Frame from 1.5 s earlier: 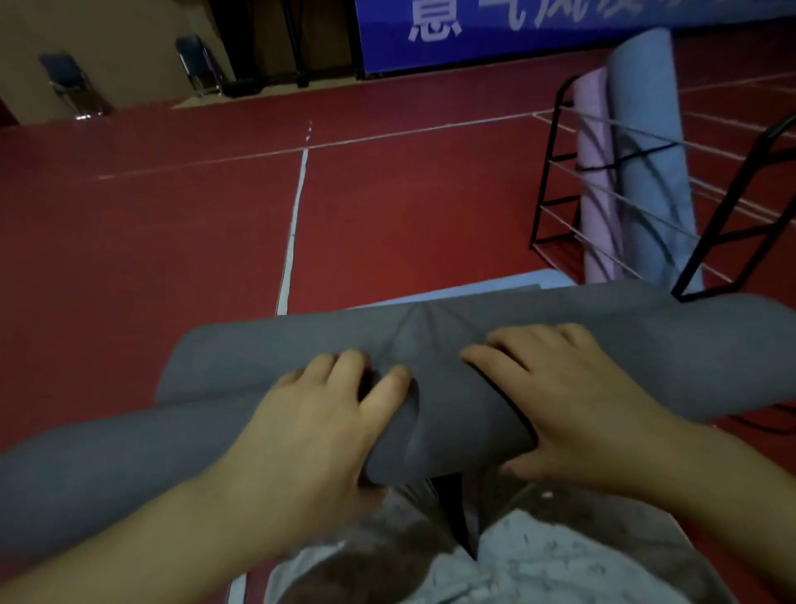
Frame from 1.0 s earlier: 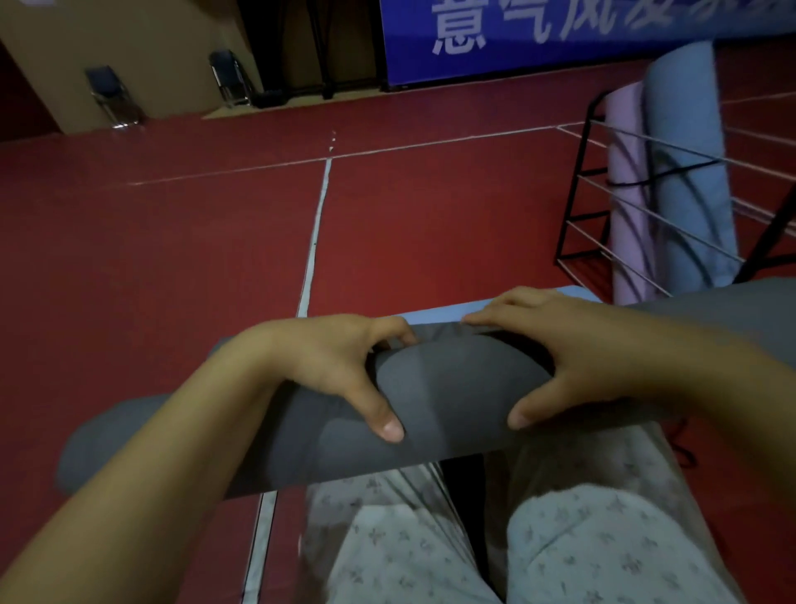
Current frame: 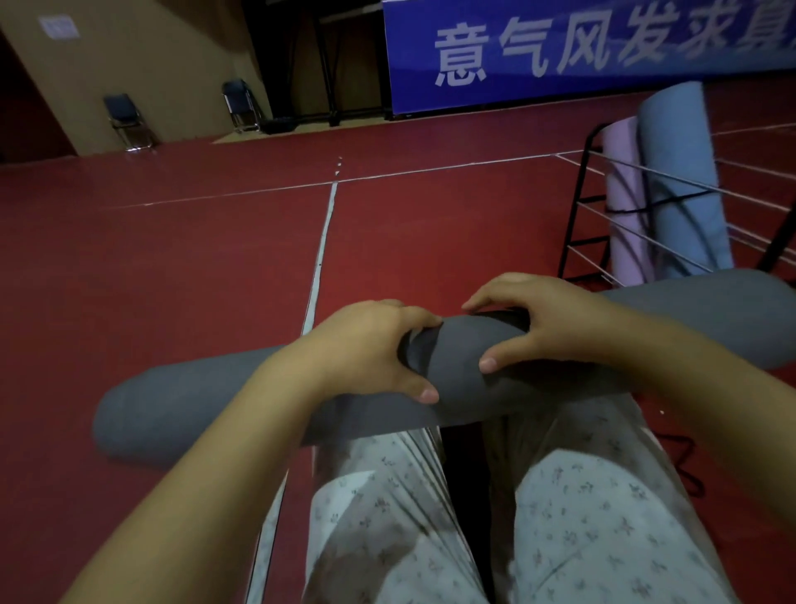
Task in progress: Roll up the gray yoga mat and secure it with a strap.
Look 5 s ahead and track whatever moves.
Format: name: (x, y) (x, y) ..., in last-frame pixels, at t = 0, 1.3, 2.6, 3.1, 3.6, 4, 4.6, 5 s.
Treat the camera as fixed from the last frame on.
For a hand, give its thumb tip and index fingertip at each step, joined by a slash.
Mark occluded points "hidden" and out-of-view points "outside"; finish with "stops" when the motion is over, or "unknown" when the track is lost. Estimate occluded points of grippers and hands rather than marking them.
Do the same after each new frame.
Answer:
gray yoga mat: (448, 371) (446, 319) (452, 437) (428, 395) (436, 367) (431, 354) (420, 335) (427, 326)
left hand: (440, 395)/(450, 312) (412, 362)/(414, 281) (364, 555)/(379, 418) (349, 429)/(383, 377) (413, 397)/(427, 301) (434, 404)/(444, 291) (427, 359)/(434, 276) (412, 383)/(423, 270)
right hand: (476, 365)/(457, 312) (519, 367)/(489, 258) (570, 506)/(518, 372) (506, 401)/(479, 328) (485, 343)/(468, 307) (464, 304)/(468, 289) (486, 272)/(476, 275) (501, 368)/(475, 265)

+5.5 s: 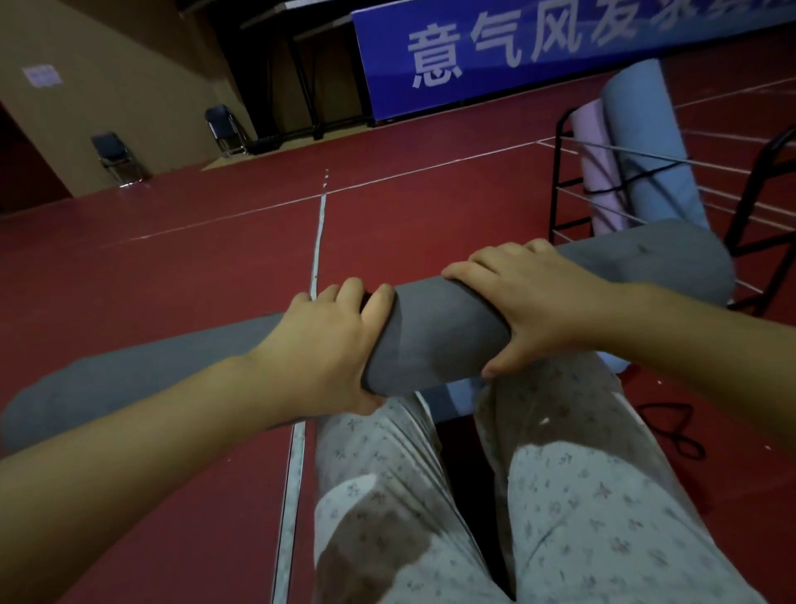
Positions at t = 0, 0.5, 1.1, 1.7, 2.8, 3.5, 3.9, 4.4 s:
gray yoga mat: (404, 339) (412, 365) (397, 340) (390, 327) (393, 321) (399, 378) (393, 358) (376, 341)
left hand: (375, 405)/(378, 294) (386, 448)/(397, 347) (358, 356)/(380, 325) (406, 381)/(392, 294) (366, 381)/(360, 282) (378, 440)/(385, 344) (382, 397)/(388, 302) (386, 393)/(379, 297)
right hand: (480, 374)/(440, 271) (450, 380)/(431, 307) (449, 378)/(427, 289) (442, 350)/(428, 267) (459, 358)/(429, 249) (434, 376)/(435, 317) (412, 339)/(418, 292) (438, 377)/(406, 279)

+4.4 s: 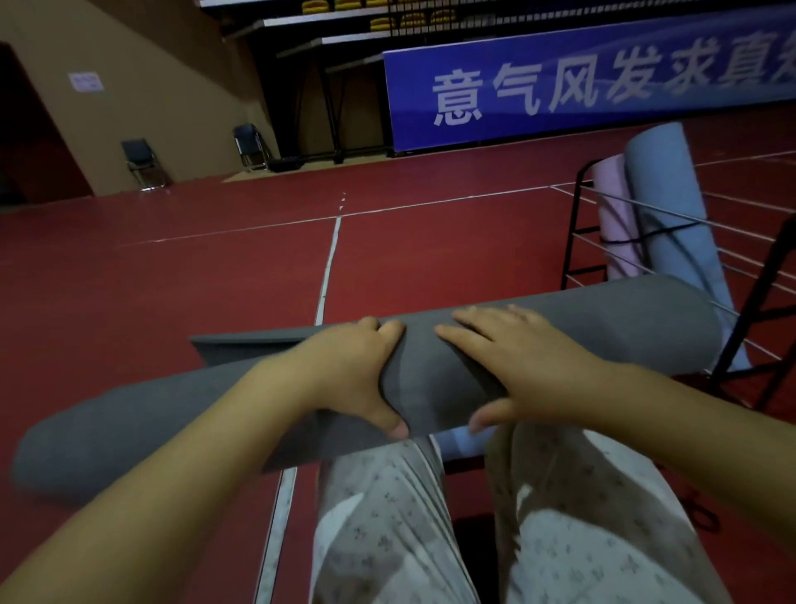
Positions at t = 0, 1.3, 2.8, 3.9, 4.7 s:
gray yoga mat: (398, 380) (429, 443) (363, 245) (488, 268) (492, 254)
left hand: (405, 437)/(404, 333) (400, 508)/(407, 395) (362, 208)/(343, 167) (451, 157)/(458, 168) (457, 179)/(479, 205)
right hand: (461, 425)/(434, 318) (466, 463)/(416, 355) (382, 224)/(400, 220) (535, 194)/(520, 193) (527, 163)/(504, 181)

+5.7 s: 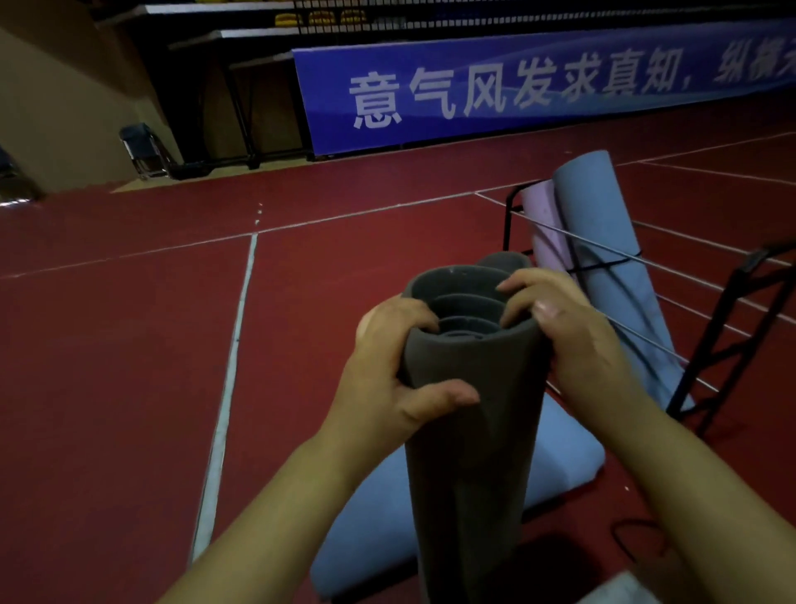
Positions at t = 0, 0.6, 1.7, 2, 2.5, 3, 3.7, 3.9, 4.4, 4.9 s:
gray yoga mat: (473, 423) (467, 530) (505, 564) (487, 593) (492, 596) outside outside (438, 603) (503, 385) (511, 391)
left hand: (478, 376)/(445, 323) (426, 483)/(368, 330) (443, 369)/(455, 337) (459, 456)/(464, 448) (403, 421)/(416, 344) (421, 480)/(417, 416) (374, 515)/(399, 450) (415, 503)/(412, 450) (477, 245)/(447, 222) (517, 419)/(517, 392)
right hand: (532, 299)/(498, 323) (536, 363)/(499, 330) (555, 307)/(500, 314) (514, 387)/(477, 391) (519, 368)/(493, 380) (489, 412)/(482, 383) (417, 485)/(423, 437) (434, 481)/(437, 437) (490, 225)/(533, 206) (525, 427)/(534, 405)

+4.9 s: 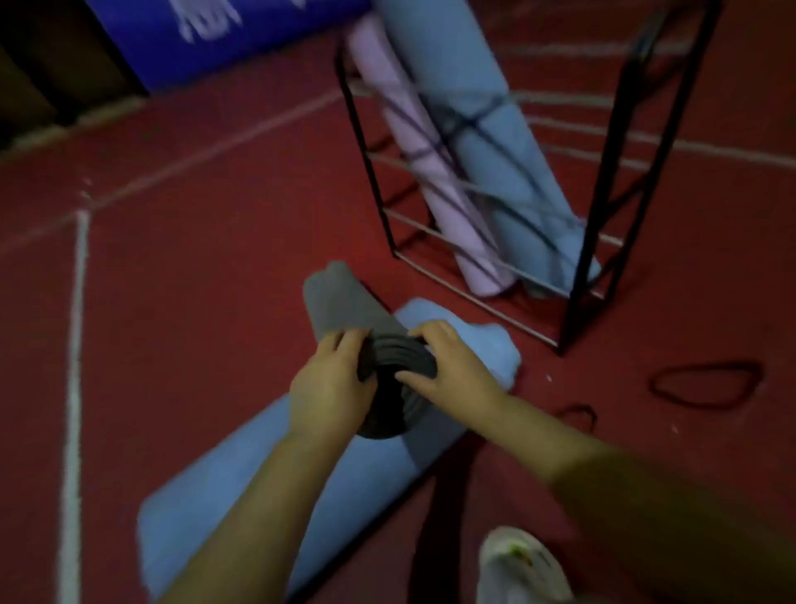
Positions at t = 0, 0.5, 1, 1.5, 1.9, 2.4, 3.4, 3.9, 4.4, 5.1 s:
gray yoga mat: (367, 342) (386, 355) (316, 323) outside outside outside (84, 297) (76, 303) outside outside
black loop strap: (576, 417) (573, 460) (391, 335) outside outside outside outside (200, 340) (139, 446) (78, 295)
left hand: (381, 381)/(374, 341) (406, 448)/(404, 399) (283, 322)/(264, 301) unknown
right hand: (398, 386)/(406, 349) (548, 470)/(551, 463) (375, 296)/(377, 304) unknown

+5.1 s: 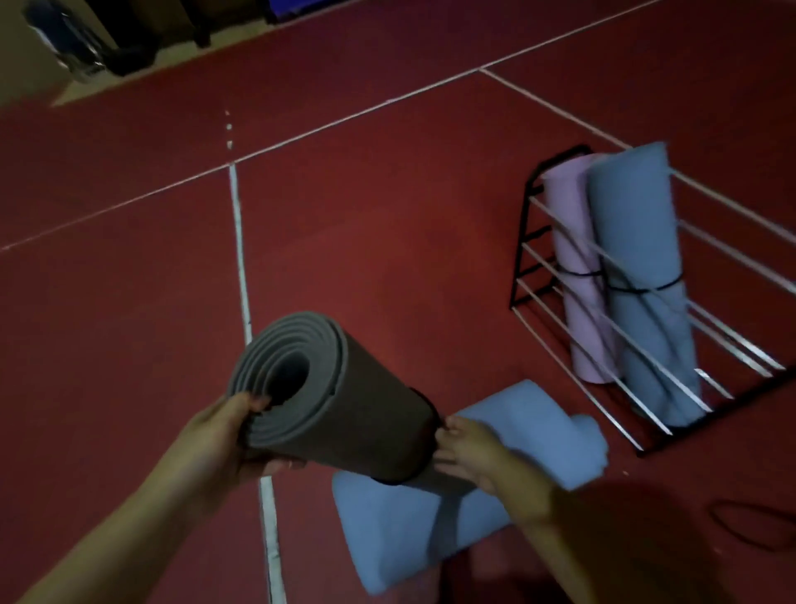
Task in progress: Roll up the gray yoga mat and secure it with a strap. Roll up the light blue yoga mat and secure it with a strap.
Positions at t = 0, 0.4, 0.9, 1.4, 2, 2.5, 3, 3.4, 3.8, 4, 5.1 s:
gray yoga mat: (354, 411) (374, 211) outside outside outside outside outside outside (716, 135) (706, 148) hidden
black loop strap: (423, 455) (482, 341) outside outside outside outside outside outside (744, 190) (740, 200) hidden
left hand: (267, 403)/(289, 399) (200, 142)/(251, 161) outside outside outside outside outside (741, 20)/(727, 57) (652, 46)/(649, 82) (638, 47)/(655, 82) (415, 474)/(429, 483)
right hand: (437, 432)/(432, 425) (502, 302)/(506, 287) (780, 36)/outside outside outside outside outside outside (697, 197)/(767, 150) (693, 225)/(745, 175) (513, 462)/(523, 474)

